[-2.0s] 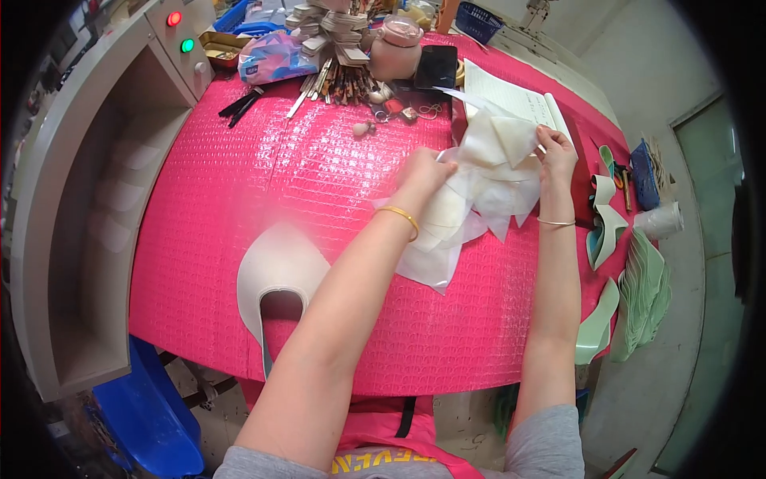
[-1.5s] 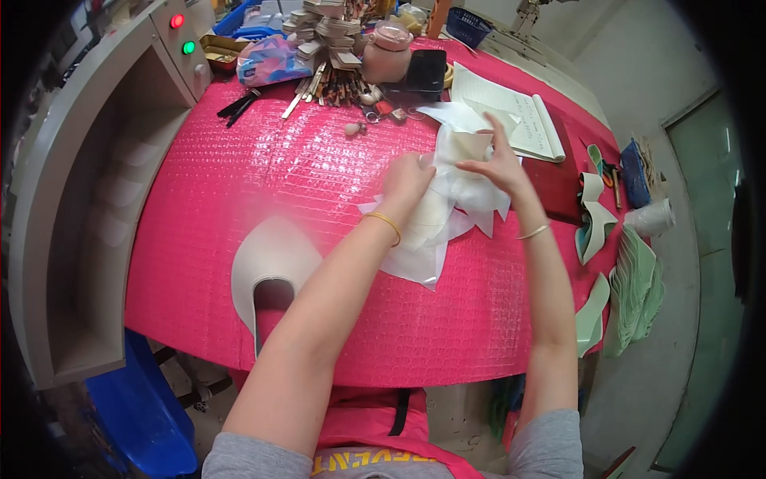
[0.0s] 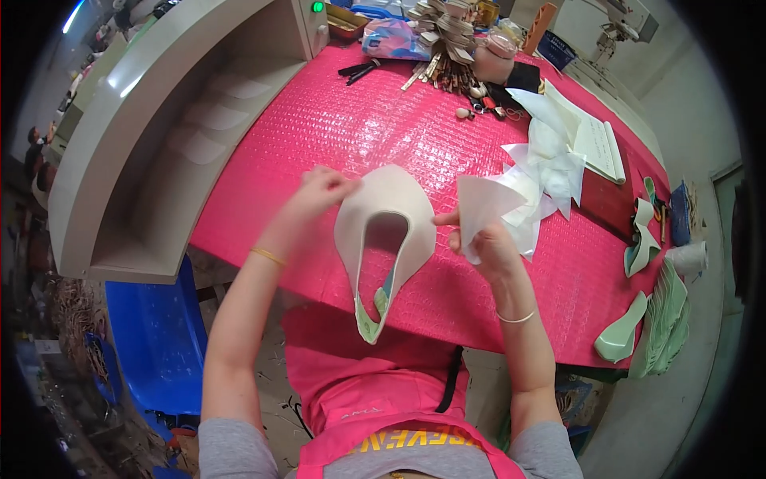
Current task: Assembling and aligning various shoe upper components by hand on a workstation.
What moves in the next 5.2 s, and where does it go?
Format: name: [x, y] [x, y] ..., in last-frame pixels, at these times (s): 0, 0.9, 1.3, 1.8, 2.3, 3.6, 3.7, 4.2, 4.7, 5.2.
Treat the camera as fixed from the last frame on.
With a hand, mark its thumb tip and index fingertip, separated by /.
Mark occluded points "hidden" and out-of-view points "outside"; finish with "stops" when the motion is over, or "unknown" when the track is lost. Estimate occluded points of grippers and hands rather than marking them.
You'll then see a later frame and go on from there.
shoe upper with green and teal lining: [384, 234] [399, 316] [391, 317] [402, 318] [390, 314] [391, 289] [374, 222] [359, 214] stops
triangular white toe reinforcement piece: [482, 207] [405, 281] [384, 276] [391, 267] [383, 275] [375, 250] [363, 167] [347, 171] stops
long white heel reinforcement strip: [195, 147] [195, 147] [195, 147] [195, 147] [195, 147] [195, 147] [195, 147] [195, 147] [184, 131] [192, 233]
left hand: [346, 185]/[338, 182] [370, 292]/[368, 285] [364, 274]/[358, 286] [388, 305]/[397, 274] [340, 328]/[352, 302] [264, 236]/[269, 222] [218, 168]/[219, 158] [220, 150]/[221, 146] [184, 137]/[185, 128] [139, 241]/[139, 216]
right hand: [461, 215]/[449, 215] [408, 273]/[410, 277] [405, 267]/[412, 282] [405, 268]/[423, 279] [396, 334]/[381, 291] [411, 265]/[421, 247] [406, 177]/[407, 171] [420, 196]/[415, 187] [349, 93]/[346, 82] [329, 54]/[324, 32]

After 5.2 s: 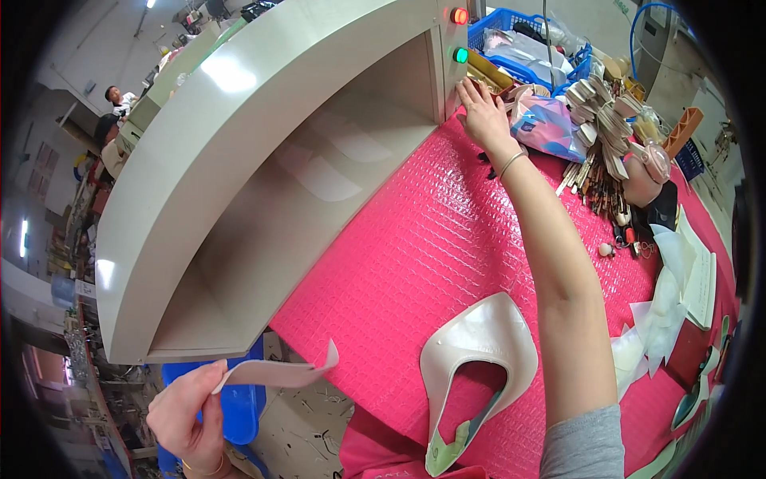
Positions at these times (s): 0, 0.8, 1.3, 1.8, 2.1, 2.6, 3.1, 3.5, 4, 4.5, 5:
shoe upper with green and teal lining: [479, 365] [479, 365] [514, 354] [529, 364] [509, 360] [549, 394] [534, 310] [537, 322] [542, 351] [539, 371] [548, 373]
long white heel reinforcement strip: [281, 372] [520, 328] [580, 451] [558, 453] [552, 417] [609, 378] [584, 382] [547, 422] [539, 409] [523, 429] [512, 439]
left hand: [215, 386]/[214, 368] [576, 222]/[511, 119] [503, 468]/[524, 445] outside/[537, 464] [556, 443]/[563, 420] [641, 436]/[635, 410] [532, 411]/[551, 404] [501, 418]/[516, 414] [500, 447]/[510, 436] [484, 461]/[497, 444] [504, 458]/[519, 418]
right hand: [463, 115]/[459, 83] [517, 426]/[530, 354] [582, 470]/[607, 438] outside/[582, 456] [523, 476]/[606, 441] [542, 417]/[618, 393] [591, 413]/[602, 396] [557, 465]/[571, 448] [573, 393]/[579, 382] [557, 411]/[563, 403] [538, 422]/[548, 394]

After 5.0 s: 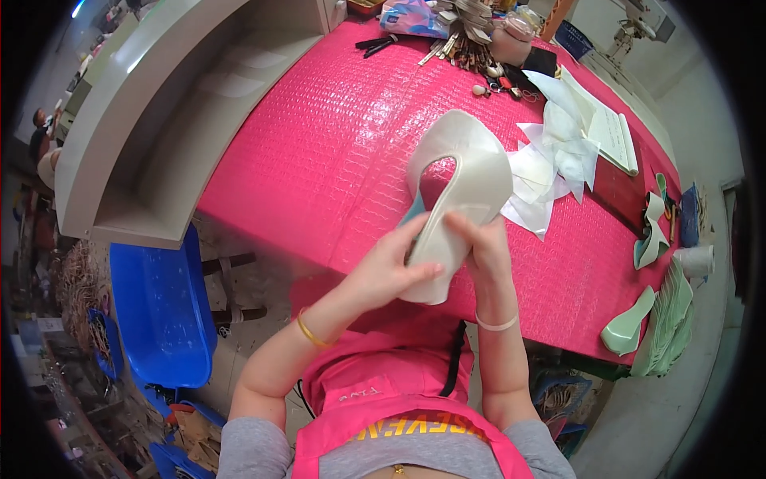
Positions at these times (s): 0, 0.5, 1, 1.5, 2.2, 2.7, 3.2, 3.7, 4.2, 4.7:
shoe upper with green and teal lining: [455, 192] [466, 180] [398, 145] [401, 134] [385, 152] [380, 156] [353, 162] [340, 161] [512, 149] [521, 125]
long white heel reinforcement strip: [439, 251] [451, 222] [386, 171] [387, 161] [418, 195] [376, 170] [291, 142] [364, 99] [477, 55] hidden
left hand: [434, 262]/[432, 217] [411, 225]/[427, 224] [330, 133]/[373, 148] [352, 126]/[375, 143] [446, 246]/[440, 230] [366, 194]/[375, 182] [290, 156]/[269, 152] [214, 148]/[273, 97] [179, 120]/[299, 97] [279, 105]/[377, 136]
right hand: [451, 212]/[453, 192] [491, 143]/[478, 149] [397, 209]/[397, 188] [378, 213]/[374, 195] [455, 158]/[429, 189] [386, 201]/[382, 177] [368, 158]/[382, 128] [394, 149]/[396, 151] [525, 92]/[513, 83] [568, 77]/[555, 80]

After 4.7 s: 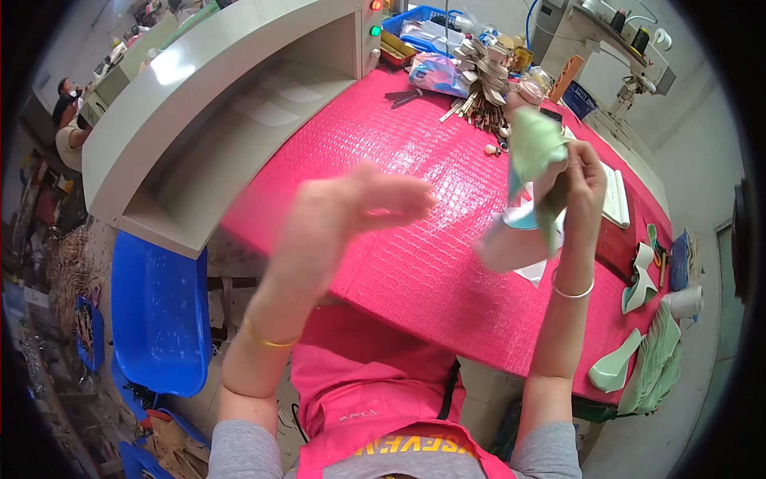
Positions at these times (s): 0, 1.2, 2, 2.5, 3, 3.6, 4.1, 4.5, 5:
shoe upper with green and teal lining: [527, 186] [462, 227] [422, 205] [412, 206] [417, 187] [398, 204] [383, 208] [400, 208] [405, 227]
left hand: [353, 153]/[418, 189] [391, 194]/[420, 190] [400, 246]/[429, 238] [392, 244]/[418, 225] [412, 245]/[417, 224] [384, 241]/[406, 227] [381, 250]/[391, 218] [368, 229]/[409, 217] [380, 301]/[374, 264]
right hand: [569, 145]/[559, 148] [499, 121]/[486, 123] [446, 153]/[437, 167] [436, 141]/[436, 149] [446, 122]/[439, 136] [401, 133]/[401, 148] [385, 142]/[394, 149] [386, 144]/[408, 160] [409, 231]/[408, 219]

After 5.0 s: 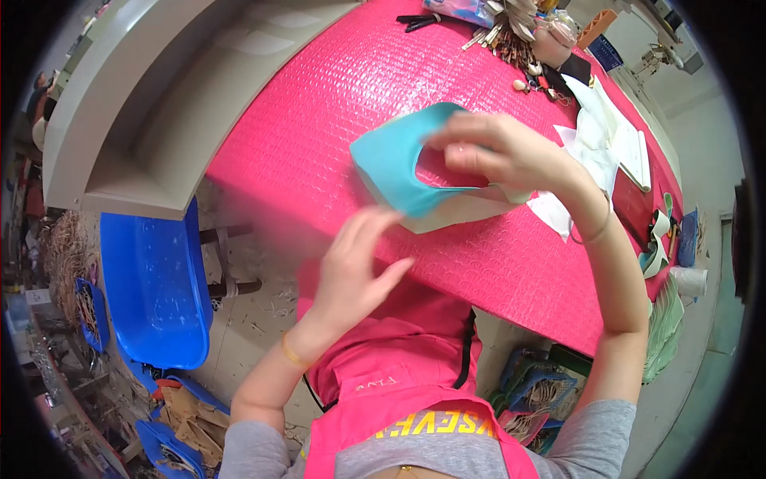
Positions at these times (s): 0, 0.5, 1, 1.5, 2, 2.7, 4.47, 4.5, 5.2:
shoe upper with green and teal lining: [437, 168] [435, 163] [434, 166] [405, 167] [400, 164] [406, 162] [486, 149] [483, 147] [433, 162]
left hand: [404, 256]/[397, 212] [438, 193]/[441, 184] [425, 212]/[423, 207] [423, 193]/[414, 179] [441, 239]/[449, 226] [449, 228]/[457, 201] [490, 215]/[496, 194] [491, 214]/[497, 194] [392, 247]/[390, 242]
right hand: [444, 173]/[438, 157] [497, 194]/[494, 188] [469, 211]/[465, 198] [453, 196]/[448, 182] [452, 188]/[449, 177] [466, 183]/[466, 176] [500, 169]/[500, 160] [501, 169]/[501, 160] [456, 226]/[444, 203]

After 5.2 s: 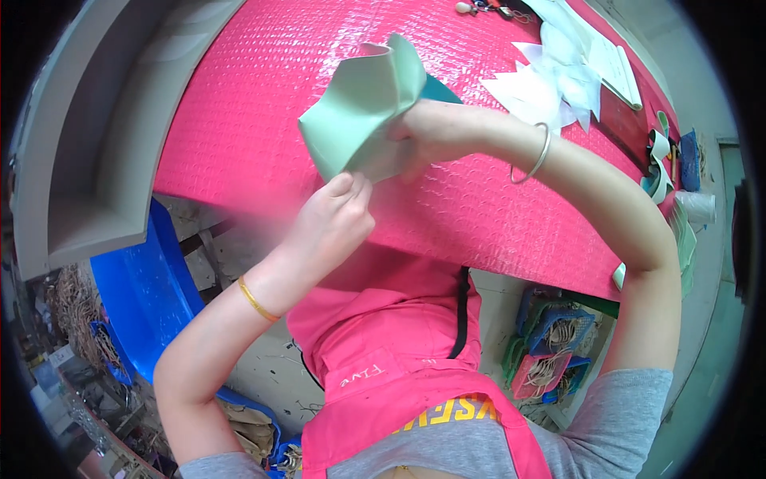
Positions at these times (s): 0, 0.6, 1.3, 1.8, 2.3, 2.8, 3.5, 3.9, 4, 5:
shoe upper with green and teal lining: [371, 110] [362, 124] [375, 109] [394, 106] [402, 103] [414, 106] [429, 122] [422, 93] [380, 106] [413, 131]
left hand: [345, 214]/[342, 209] [352, 214]/[355, 183] [380, 212]/[385, 180] [400, 210]/[398, 171] [420, 201]/[418, 162] [442, 188]/[436, 153] [395, 213]/[396, 187] [352, 181]/[354, 167] [360, 207]/[361, 191] [465, 225]/[461, 189]
right hand: [413, 176]/[396, 152] [378, 163]/[366, 143] [394, 163]/[384, 144] [415, 150]/[396, 131] [434, 139]/[418, 123] [440, 127]/[438, 120] [423, 208]/[401, 168] [376, 179]/[361, 151] [411, 192]/[399, 182] [498, 210]/[493, 198]

